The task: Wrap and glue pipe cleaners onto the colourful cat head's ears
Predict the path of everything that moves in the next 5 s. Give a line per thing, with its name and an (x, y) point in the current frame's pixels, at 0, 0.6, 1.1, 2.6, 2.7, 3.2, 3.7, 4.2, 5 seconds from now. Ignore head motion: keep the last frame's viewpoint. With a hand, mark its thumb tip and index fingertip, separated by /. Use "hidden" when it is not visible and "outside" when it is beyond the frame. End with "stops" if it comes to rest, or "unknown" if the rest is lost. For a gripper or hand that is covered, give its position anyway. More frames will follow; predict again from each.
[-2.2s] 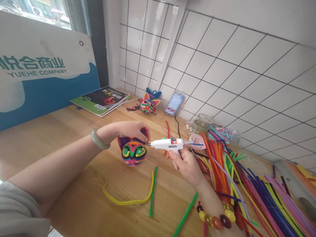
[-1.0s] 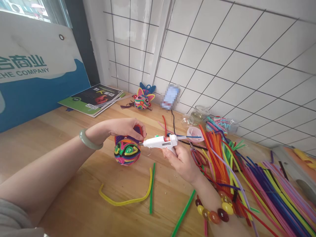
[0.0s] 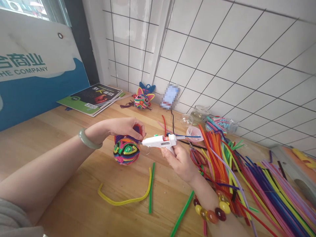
colourful cat head with purple ears: (126, 149) (127, 148) (126, 148) (127, 150) (128, 151) (136, 151) stops
white hot glue gun: (161, 142) (164, 140) (164, 140) (172, 146) stops
left hand: (143, 141)/(144, 138) (144, 139)/(143, 139) (145, 139)/(143, 138) (148, 137)/(143, 140) (150, 138)/(145, 140) (152, 135)/(147, 138) (151, 137)/(146, 139) (151, 137)/(145, 140) (153, 135)/(149, 138)
right hand: (163, 149)/(161, 143) (165, 147)/(162, 142) (165, 148)/(162, 144) (134, 160)/(147, 143) (131, 162)/(148, 141) (140, 162)/(154, 137) (141, 163)/(150, 141) (140, 163)/(148, 143) (140, 163)/(147, 142)

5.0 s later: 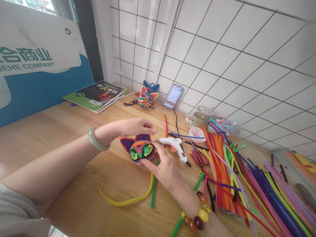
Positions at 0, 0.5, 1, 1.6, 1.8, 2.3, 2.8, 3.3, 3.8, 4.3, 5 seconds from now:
colourful cat head with purple ears: (141, 149) (141, 149) (140, 148) (140, 148) (139, 148) (140, 149) (139, 149) (139, 149) (139, 148) (141, 147) (156, 135)
left hand: (157, 134)/(152, 136) (154, 128)/(149, 131) (152, 123)/(145, 128) (150, 127)/(143, 130) (150, 127)/(143, 131) (150, 128)/(143, 131) (148, 124)/(145, 131) (145, 132)/(148, 137) (145, 135)/(147, 138) (147, 130)/(142, 137) (147, 103)/(155, 113)

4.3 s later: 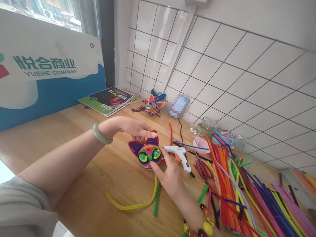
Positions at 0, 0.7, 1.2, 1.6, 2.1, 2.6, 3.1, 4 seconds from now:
colourful cat head with purple ears: (148, 153) (163, 142) (182, 135) (183, 137) stops
left hand: (156, 137)/(150, 142) (157, 112)/(163, 121) (175, 148)/(180, 131) (175, 149)/(179, 131) (176, 149)/(180, 132) (178, 149)/(184, 132) (179, 149)/(184, 132) (180, 148)/(186, 134)
right hand: (153, 163)/(159, 147) (170, 151)/(170, 141) (184, 148)/(193, 135) (183, 151)/(196, 136) (184, 152)/(196, 136) (187, 151)/(196, 136) (188, 149)/(195, 137) (188, 149)/(192, 137)

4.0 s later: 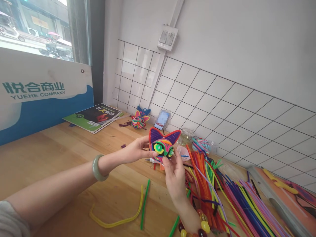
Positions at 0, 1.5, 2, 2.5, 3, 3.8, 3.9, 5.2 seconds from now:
colourful cat head with purple ears: (163, 146) (163, 146) (163, 147) (163, 147) (162, 146) (158, 145) (158, 145) (150, 138)
left hand: (158, 156)/(163, 144) (157, 156)/(162, 143) (156, 156)/(162, 144) (156, 155)/(162, 144) (154, 154)/(160, 144) (151, 152)/(158, 141) (150, 151)/(158, 141) (143, 145)/(150, 135)
right hand: (166, 156)/(170, 147) (165, 158)/(171, 148) (165, 158)/(171, 149) (163, 159)/(170, 148) (163, 160)/(170, 148) (161, 161)/(167, 147) (161, 160)/(166, 146) (178, 153)/(178, 143)

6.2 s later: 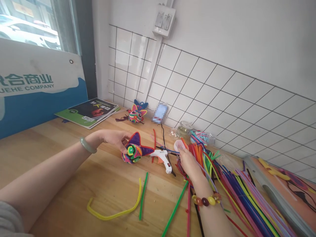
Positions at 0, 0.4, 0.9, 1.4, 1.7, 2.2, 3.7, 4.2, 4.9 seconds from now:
colourful cat head with purple ears: (134, 150) (134, 150) (135, 154) (136, 156) (136, 158) (139, 158) (143, 156) (145, 155) (146, 155)
blue pipe cleaner: (171, 151) (179, 153) (183, 138) (162, 149) (159, 149) (158, 149) (174, 158) (163, 150) (163, 149)
left hand: (124, 156)/(139, 149) (125, 154)/(139, 149) (127, 158)/(140, 152) (137, 155)/(142, 154) (136, 158)/(141, 154) (137, 159)/(152, 143) (137, 152)/(146, 137) (141, 147)/(146, 140) (153, 149)/(153, 146)
right hand: (182, 156)/(177, 147) (190, 155)/(187, 155) (193, 148)/(187, 142) (178, 152)/(170, 146) (177, 152)/(169, 144) (177, 151)/(168, 144) (177, 153)/(171, 150) (173, 154)/(166, 149) (173, 153)/(168, 148)

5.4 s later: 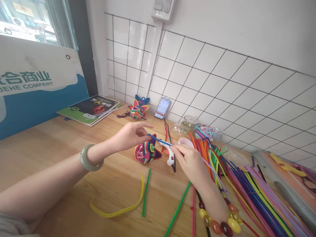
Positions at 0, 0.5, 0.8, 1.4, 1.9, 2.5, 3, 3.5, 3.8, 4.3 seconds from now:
blue pipe cleaner: (162, 142) (163, 145) (163, 142) (163, 141) (167, 142) (167, 141) (170, 143) (169, 143) (174, 148) (178, 144)
left hand: (151, 139)/(154, 129) (147, 144)/(151, 149) (149, 142)/(151, 143) (149, 139)/(151, 142) (159, 148)/(158, 149) (161, 149)/(159, 150) (164, 156)/(162, 156) (165, 158)/(164, 159) (166, 160)/(165, 163) (154, 154)/(151, 135)
right hand: (173, 148)/(169, 150) (179, 146)/(175, 150) (180, 147)/(175, 147) (169, 152)/(169, 157) (168, 145)/(169, 146) (168, 148)/(167, 143) (171, 147)/(171, 142) (171, 147)/(170, 143) (165, 154)/(165, 156) (171, 146)/(171, 148)

